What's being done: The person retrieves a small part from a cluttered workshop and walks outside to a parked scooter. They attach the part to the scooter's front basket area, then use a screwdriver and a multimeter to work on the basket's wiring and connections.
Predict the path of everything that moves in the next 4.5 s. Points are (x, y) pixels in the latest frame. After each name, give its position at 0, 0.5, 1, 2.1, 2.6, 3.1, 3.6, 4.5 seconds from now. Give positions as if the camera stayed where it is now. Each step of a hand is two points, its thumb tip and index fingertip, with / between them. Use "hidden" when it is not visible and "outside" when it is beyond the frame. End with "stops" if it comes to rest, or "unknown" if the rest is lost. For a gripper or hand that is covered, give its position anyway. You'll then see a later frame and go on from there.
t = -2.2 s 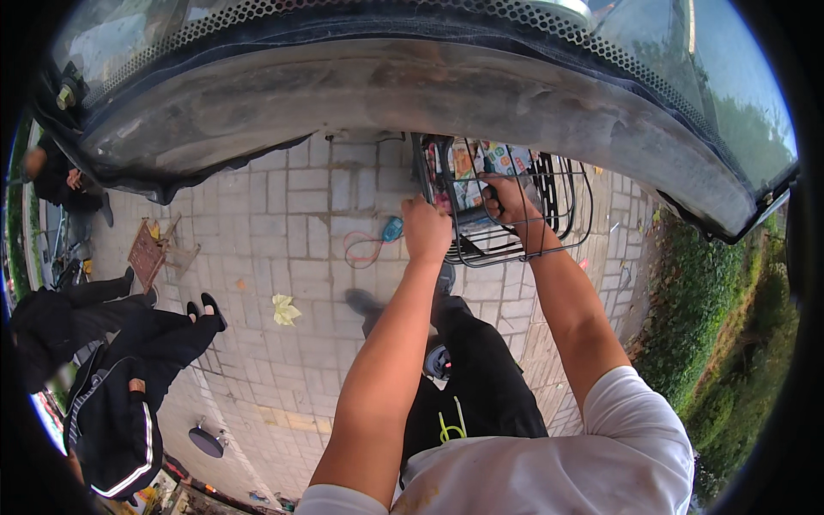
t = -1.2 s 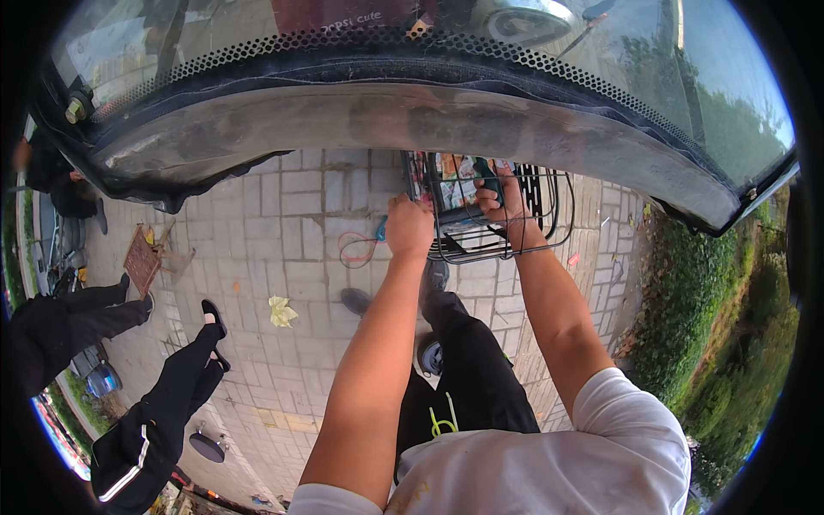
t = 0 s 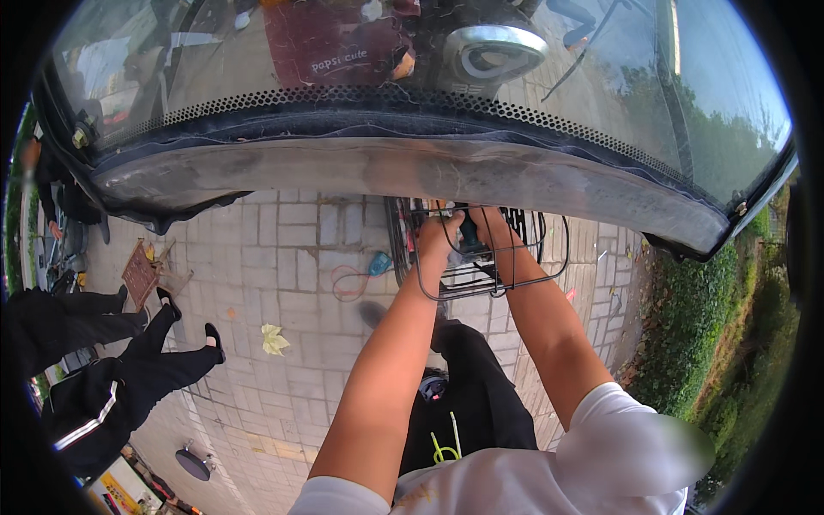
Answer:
teal-handled screwdriver: (466, 227) (468, 215) (474, 214) (461, 211) (479, 217) (473, 214) (467, 211) (467, 201)
black wire basket lid: (492, 247) (500, 223) (497, 205) (480, 214) (487, 232) (475, 265) (459, 235) (472, 203)
left hand: (460, 209)/(459, 220) (470, 214)/(473, 218) (468, 208)/(471, 209) (460, 213)/(456, 212) (427, 250)/(433, 247) (311, 269)/(306, 253) (376, 133)/(383, 133) (442, 132)/(450, 131)
right hand: (462, 189)/(460, 192) (455, 176)/(449, 182) (458, 168)/(449, 169) (467, 212)/(461, 218) (476, 216)/(476, 215) (467, 223)/(476, 215) (463, 224)/(475, 214) (474, 211)/(475, 211)

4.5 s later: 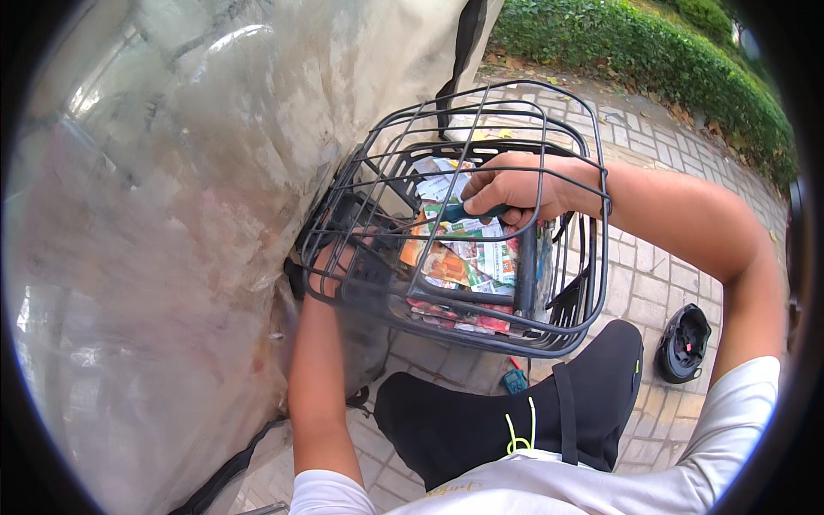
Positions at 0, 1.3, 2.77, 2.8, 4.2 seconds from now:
teal-handled screwdriver: (453, 212) (455, 210) hidden hidden (498, 195)
black wire basket lid: (457, 206) (468, 197) (469, 183) (468, 181) (470, 172)
left hand: (371, 240)/(376, 233) (341, 232)/(351, 230) (345, 229)/(367, 221) stops
right hand: (470, 204)/(472, 207) (481, 177)/(492, 209) (437, 231)/(446, 223) (437, 229)/(448, 224) (419, 232)/(412, 223)

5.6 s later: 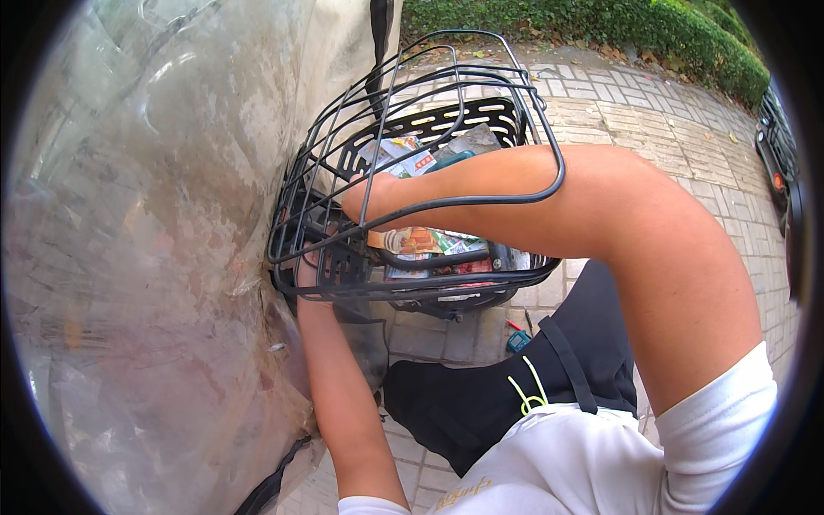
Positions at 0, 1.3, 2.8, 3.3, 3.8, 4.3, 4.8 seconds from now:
teal-handled screwdriver: (444, 161) (444, 161) hidden (447, 137) (453, 133) (463, 178) (472, 223)
black wire basket lid: (418, 148) (417, 146) (422, 145) (423, 143) (416, 145) (412, 137) (409, 128)
left hand: (310, 235)/(330, 222) (309, 234)/(331, 222) (306, 239)/(325, 225) (308, 261)/(313, 253) (347, 296)/(349, 292) (363, 313)/(365, 304) (382, 282)/(386, 284)
right hand: (371, 217)/(362, 215) (358, 222)/(361, 218) (350, 225)/(355, 216) (358, 220)/(360, 214) (397, 250)/(394, 241) (403, 246)/(402, 244) (359, 231)/(367, 212)

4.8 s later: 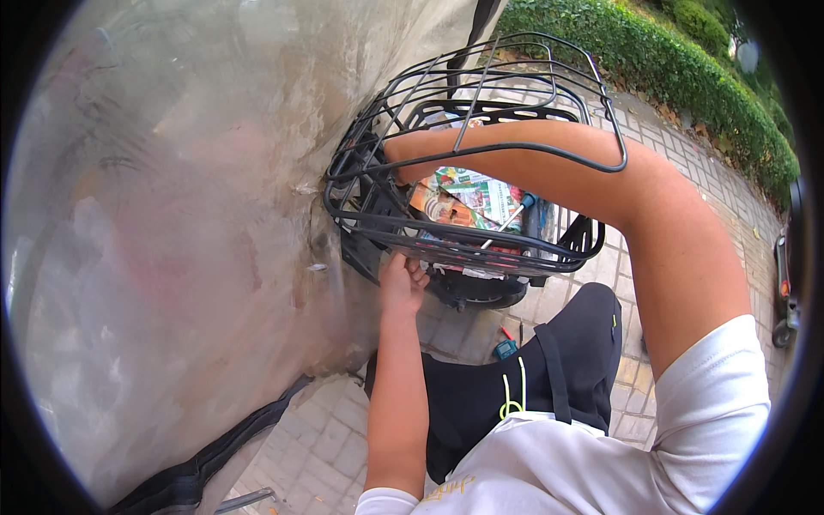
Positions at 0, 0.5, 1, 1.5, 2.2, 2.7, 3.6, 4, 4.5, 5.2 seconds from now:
black wire basket lid: (476, 113) (479, 118) (482, 117) (480, 112) (481, 115) (477, 111) (470, 150) stops
dull black disc horn with bracket: hidden hidden hidden hidden (469, 189) (627, 196) (627, 291) stops
glossy black disc horn with bracket: hidden hidden hidden hidden hidden hidden hidden hidden (431, 258) (445, 283)
left hand: (405, 248)/(408, 250) (403, 219)/(419, 213) (402, 218)/(422, 210) (398, 219)/(416, 212) (390, 272)/(401, 269) (399, 272)/(409, 271) (419, 254)/(416, 253) (416, 257)/(415, 257) (433, 255)/(430, 258) (429, 263)/(439, 267)
right hand: (403, 190)/(414, 176) (398, 187)/(393, 185) (403, 189)/(399, 182) (408, 175)/(405, 171) (450, 142)/(453, 135) (560, 157)/(558, 168) (623, 312)/(619, 265) (537, 273)/(518, 198) (565, 167)/(553, 153) (535, 291)/(531, 275)

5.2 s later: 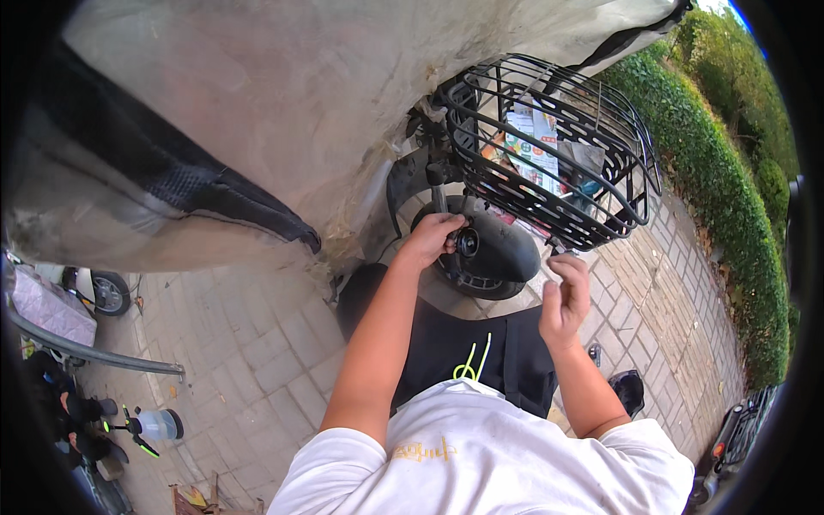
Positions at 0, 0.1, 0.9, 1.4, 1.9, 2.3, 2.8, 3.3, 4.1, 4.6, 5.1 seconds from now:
black wire basket lid: (554, 135) (554, 135) (554, 135) (554, 135) (554, 135) (571, 125) (561, 85) (569, 112) (518, 28) (550, 38) (551, 43)
glossy black disc horn with bracket: (465, 241) (467, 244) (462, 249) (478, 267) (459, 261) (479, 245) (492, 144) (506, 108) (536, 120) (556, 121) (542, 109)
left hand: (462, 217)/(467, 225) (460, 217)/(466, 225) (454, 218)/(451, 219) (458, 240)/(445, 241) (460, 256)/(451, 259) (483, 246)/(468, 238) (495, 132)/(472, 133) (504, 96)/(494, 111) (541, 125)/(512, 107) (568, 123)/(531, 115) (539, 98)/(504, 86)
right hand: (553, 270)/(554, 257) (502, 247)/(496, 244) (477, 229)/(467, 230) (486, 254)/(474, 256) (667, 204)/(649, 212) (662, 152)/(649, 166) (554, 149)/(533, 140) (515, 179)/(511, 172) (590, 75)/(568, 76) (561, 87)/(558, 78) (548, 84)/(547, 73)

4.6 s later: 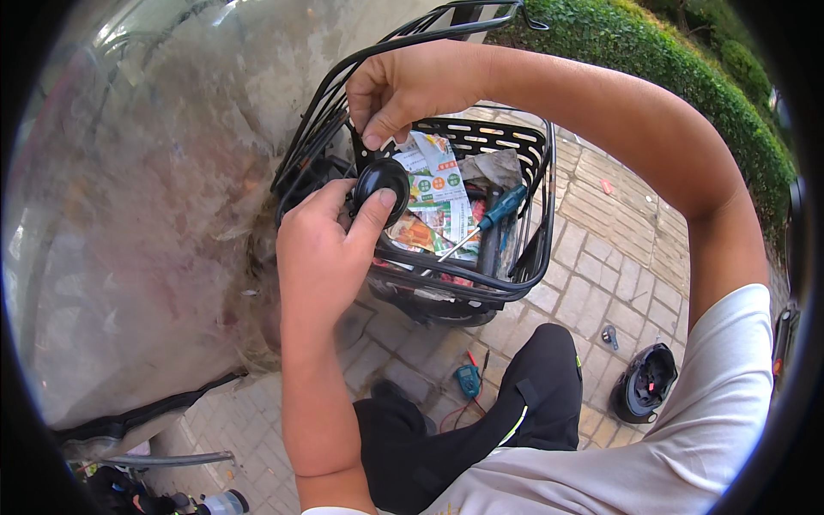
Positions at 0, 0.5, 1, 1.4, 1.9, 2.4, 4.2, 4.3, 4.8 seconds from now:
black wire basket lid: (380, 62) (388, 64) (434, 65) (449, 81) (466, 127) (464, 123) (460, 158) stops
glossy black disc horn with bracket: (381, 192) (368, 180) hidden hidden hidden hidden hidden hidden hidden
left hand: (386, 195)/(356, 196) (341, 185)/(317, 178) (304, 164)/(318, 165) (316, 183)/(325, 179) (247, 269)/(272, 274) (319, 247)/(321, 238) (336, 207)/(342, 208) stops
right hand: (369, 146)/(370, 132) (367, 142)/(366, 126) (367, 193)/(365, 181) (362, 203)/(361, 199) (363, 207)/(360, 197) (365, 200)/(358, 199) (360, 210)/(352, 206) (357, 210)/(346, 208) (345, 209)/(346, 206)

